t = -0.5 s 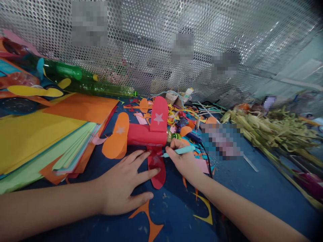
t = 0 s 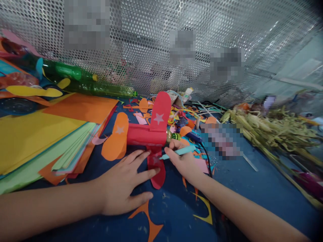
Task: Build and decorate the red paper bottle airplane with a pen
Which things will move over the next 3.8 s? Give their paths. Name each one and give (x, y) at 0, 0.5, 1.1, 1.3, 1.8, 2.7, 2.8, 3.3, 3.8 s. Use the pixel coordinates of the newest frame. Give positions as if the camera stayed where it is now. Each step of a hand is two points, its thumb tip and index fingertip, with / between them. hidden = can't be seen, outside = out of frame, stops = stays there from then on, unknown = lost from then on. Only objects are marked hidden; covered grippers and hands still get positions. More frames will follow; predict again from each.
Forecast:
right hand: (167, 147)/(176, 153) (165, 150)/(175, 155) (163, 152)/(170, 158) (165, 153)/(171, 158) (166, 151)/(175, 155) (164, 148)/(170, 153) stops

